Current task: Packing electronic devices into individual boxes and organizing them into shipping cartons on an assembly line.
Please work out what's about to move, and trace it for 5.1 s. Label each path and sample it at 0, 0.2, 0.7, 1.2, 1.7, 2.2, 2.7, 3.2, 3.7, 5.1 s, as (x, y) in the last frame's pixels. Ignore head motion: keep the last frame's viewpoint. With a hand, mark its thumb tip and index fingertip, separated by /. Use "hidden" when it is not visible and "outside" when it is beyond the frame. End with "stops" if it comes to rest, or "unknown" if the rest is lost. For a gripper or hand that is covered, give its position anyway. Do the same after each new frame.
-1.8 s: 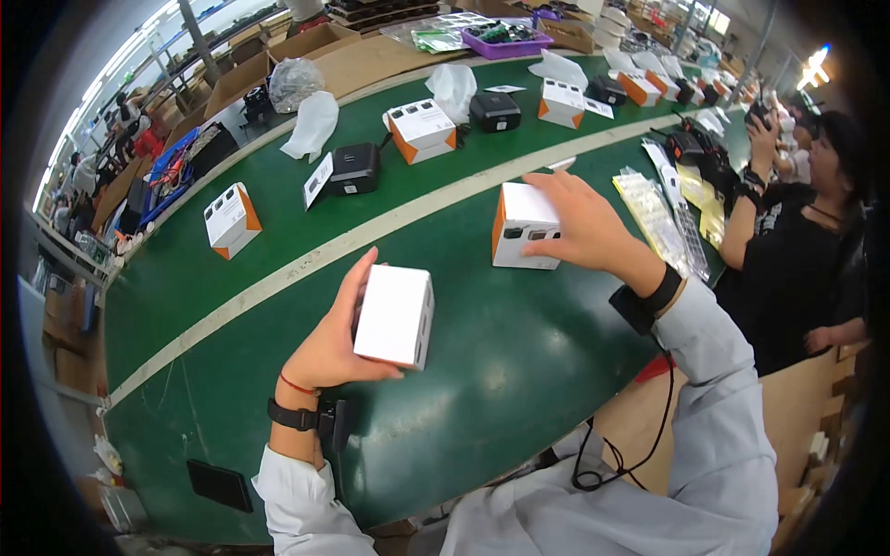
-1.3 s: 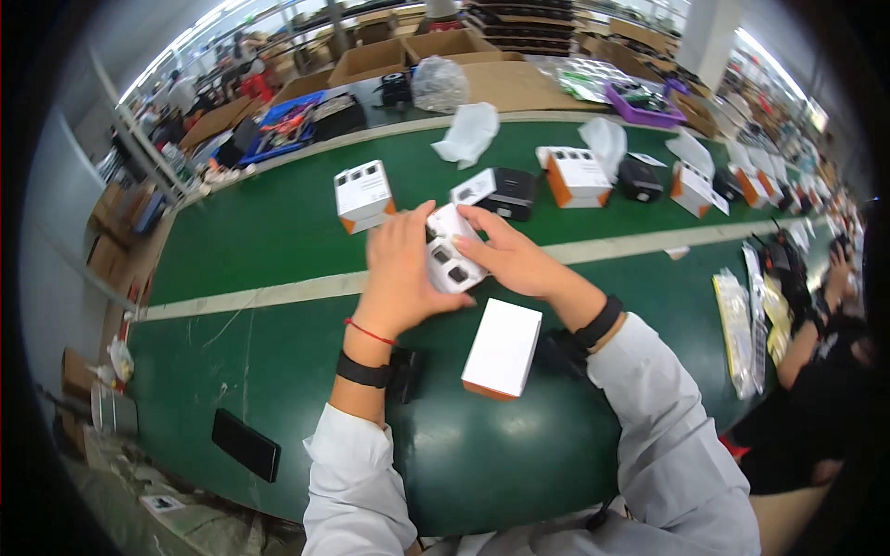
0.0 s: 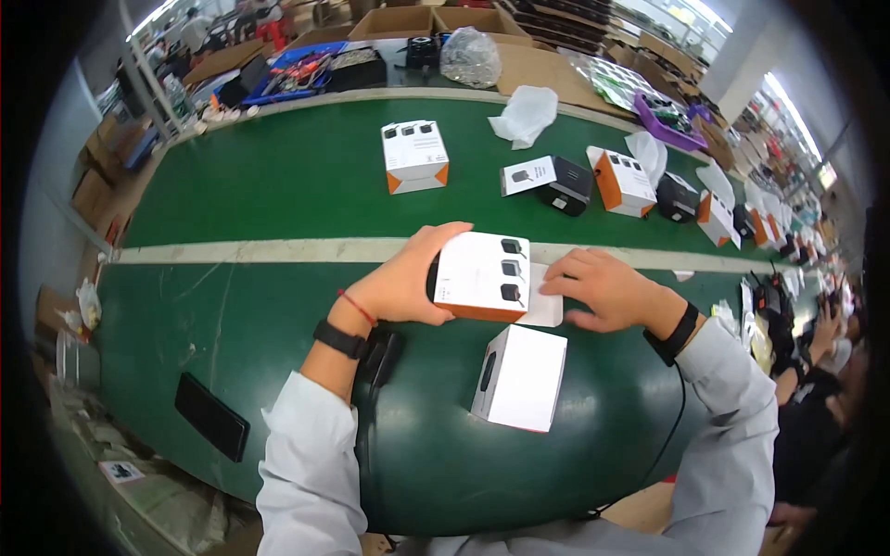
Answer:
white and orange product box: (484, 275) (453, 230) (495, 143) (473, 171) (319, 181) (315, 178) (321, 175) (339, 167) (348, 167) (348, 167)
white and orange product box: (520, 377) (520, 377) (520, 377) (520, 377) (520, 377) (520, 377) (520, 377) (465, 396) (483, 278) (456, 352)
white protective bag: hidden hidden hidden (500, 193) (408, 200) (411, 151) (430, 54) (464, 111) stops
left hand: (451, 319)/(466, 226) (451, 263)/(433, 164) (533, 190)/(534, 81) (450, 221)/(433, 103) (341, 207)/(269, 193) (342, 203)/(278, 186) (341, 203)/(286, 183) (322, 187)/(304, 156) (529, 354)/(490, 260) (441, 409)/(484, 296)
right hand: (565, 302)/(553, 291) (524, 245)/(503, 232) (531, 164)/(463, 160) (530, 183)/(506, 169) (402, 204)/(401, 147) (405, 178)/(396, 149) (413, 39)/(422, 26) (492, 441)/(471, 372) (480, 325)/(529, 262) (508, 385)/(491, 347)

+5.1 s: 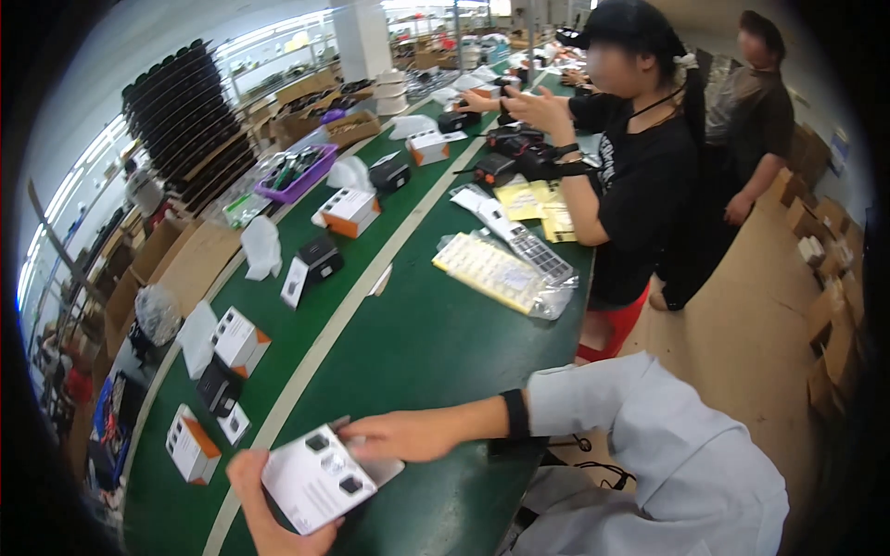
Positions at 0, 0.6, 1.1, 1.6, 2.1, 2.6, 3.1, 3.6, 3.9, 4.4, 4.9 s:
white and orange product box: (320, 480) (292, 474) (168, 522) (179, 520) (179, 507) (176, 494) (186, 503) (186, 503) (186, 503) hidden hidden
white protective bag: hidden hidden (263, 444) (194, 471) (175, 460) (91, 392) (174, 450) (174, 450) (174, 450) hidden hidden
red plastic stool: hidden hidden hidden hidden hidden hidden hidden hidden outside outside (477, 503)
left hand: (334, 518)/(259, 455) (303, 517)/(248, 452) (180, 518)/(153, 533) (203, 526)/(168, 542) (206, 509)/(171, 526) (205, 501)/(163, 508) (158, 529)/(148, 528) outside/(391, 543) outside/(388, 539) outside (527, 532)/(510, 547)
right hand: (360, 463)/(339, 452) (299, 435)/(286, 448) (249, 438)/(247, 429) (187, 486)/(176, 477) (194, 478)/(183, 478) (124, 429)/(120, 424) (508, 461)/(514, 461) (575, 415)/(575, 410) (667, 395)/(660, 400) (711, 386)/(716, 388) (742, 449)/(743, 448)

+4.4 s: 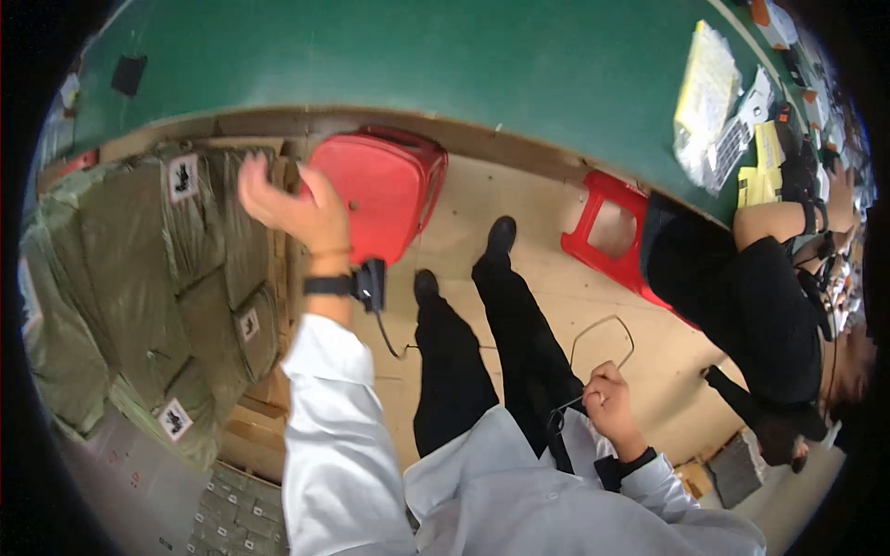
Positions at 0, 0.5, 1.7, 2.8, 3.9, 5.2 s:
red plastic stool: (373, 192) (435, 132) (478, 110) stops
open cardboard carton: hidden hidden (256, 414) (256, 414) (252, 420) (249, 440)
left hand: (309, 161)/(268, 154) (408, 196)/(382, 184) outside (329, 500)/(330, 496) (259, 434)/(267, 438) (297, 468)/(297, 464)
right hand: (591, 393)/(587, 399) (508, 439)/(507, 440) outside (337, 432)/(339, 424) (285, 420)/(290, 422) (282, 430)/(284, 428)

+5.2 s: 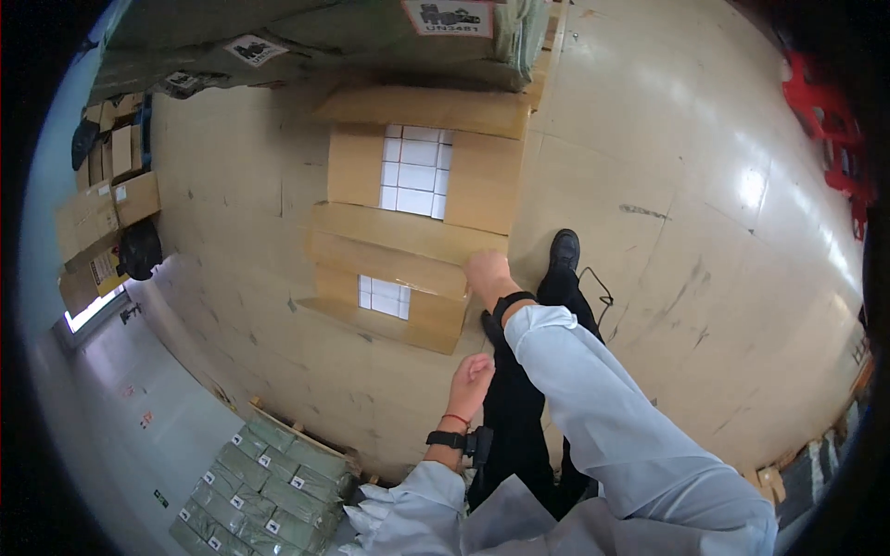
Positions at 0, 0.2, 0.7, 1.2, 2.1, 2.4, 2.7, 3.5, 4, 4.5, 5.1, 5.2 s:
open cardboard carton: (417, 174) (415, 170) (432, 171) (438, 176) (491, 177) (458, 130) (435, 36) outside outside outside stops
left hand: (487, 365)/(484, 357) (440, 296)/(451, 299) (448, 256)/(453, 262) (473, 269)/(479, 275) (411, 152)/(412, 134) (361, 98)/(361, 102) (341, 33)/(341, 37) (350, 72)/(345, 68) (368, 11)/(367, 12) (335, 51)/(334, 60) (314, 37)/(296, 52) (333, 19)/(316, 34)
right hand: (475, 273)/(476, 274) (465, 283)/(466, 283) (489, 291)/(491, 291) (529, 298)/(532, 297) (504, 242)/(515, 243) (517, 213)/(525, 209) (504, 65)/(511, 72) (784, 181)/(783, 187) outside outside outside outside

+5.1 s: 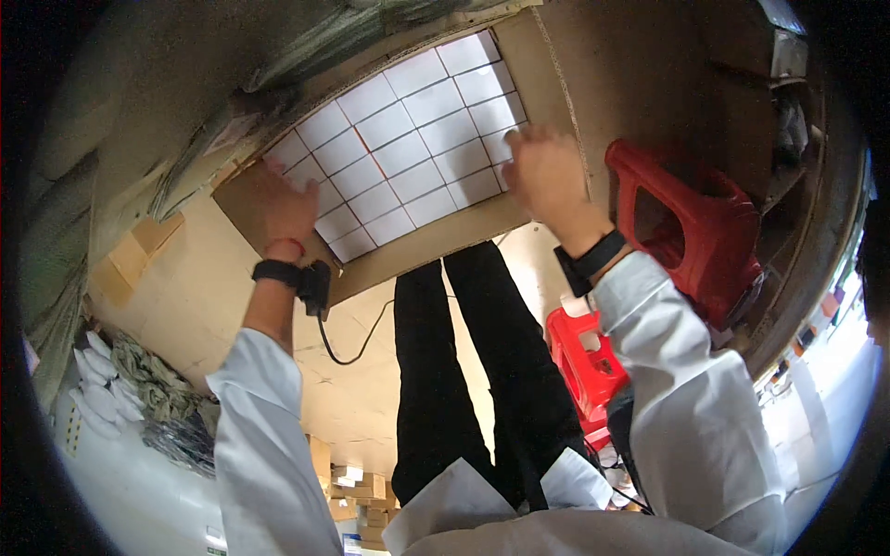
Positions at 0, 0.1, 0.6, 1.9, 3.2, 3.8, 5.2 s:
bunch of ten white and orange boxes: (466, 118) (466, 118) (483, 111) (485, 128) (827, 403) (824, 317) (827, 313)
left hand: (305, 181)/(279, 164) (335, 191)/(311, 168) (449, 87)/(439, 46) (476, 66)/(446, 55) (866, 301)/(850, 262) (843, 252)/(830, 218) (263, 316)/(269, 301)
right hand: (509, 165)/(513, 149) (480, 189)/(482, 172) (509, 152)/(517, 182) (519, 165)/(498, 159) (801, 399)/(788, 370) (809, 327)/(779, 319) (386, 274)/(383, 269)

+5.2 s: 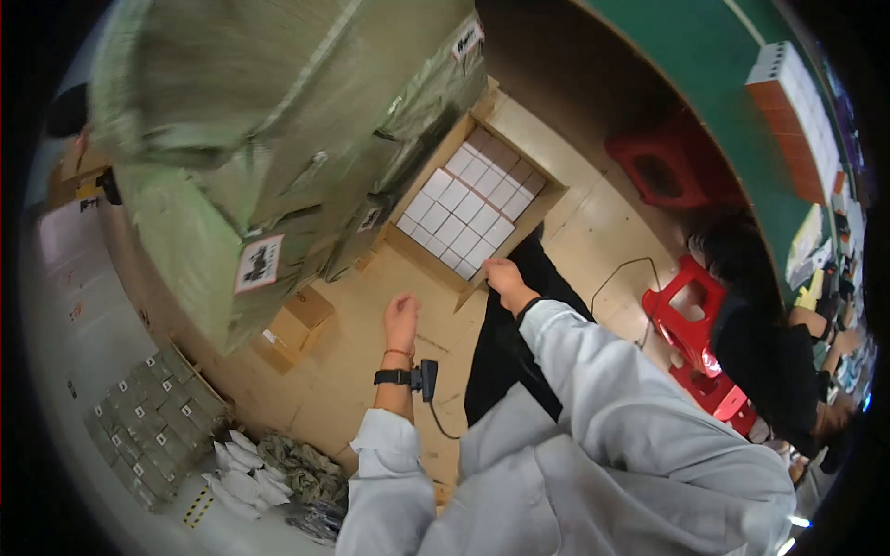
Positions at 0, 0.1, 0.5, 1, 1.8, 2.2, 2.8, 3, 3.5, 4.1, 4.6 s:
bunch of ten white and orange boxes: (795, 118) (795, 118) (795, 118) (795, 118) (795, 118) (795, 118) (795, 118) (795, 118) (795, 118) (795, 118) (772, 129)
bunch of ten white and orange boxes: (455, 218) (455, 218) (474, 210) (470, 213) (464, 210) (479, 217) (736, 155) (740, 83) outside outside outside
left hand: (412, 296)/(415, 294) (433, 253)/(432, 252) (440, 207)/(422, 190) (445, 205)/(420, 195) (430, 189)/(420, 194) (415, 196)/(402, 190) (621, 68)/(594, 77) outside/(621, 5) outside outside outside
right hand: (477, 265)/(477, 267) (482, 251)/(484, 256) (493, 248)/(506, 249) (501, 242)/(501, 244) (491, 238)/(497, 226) (535, 241)/(532, 235) (766, 183)/(745, 170) (778, 117)/(752, 116) (751, 21)/(734, 46) (795, 121)/(803, 127) (808, 179)/(807, 187)

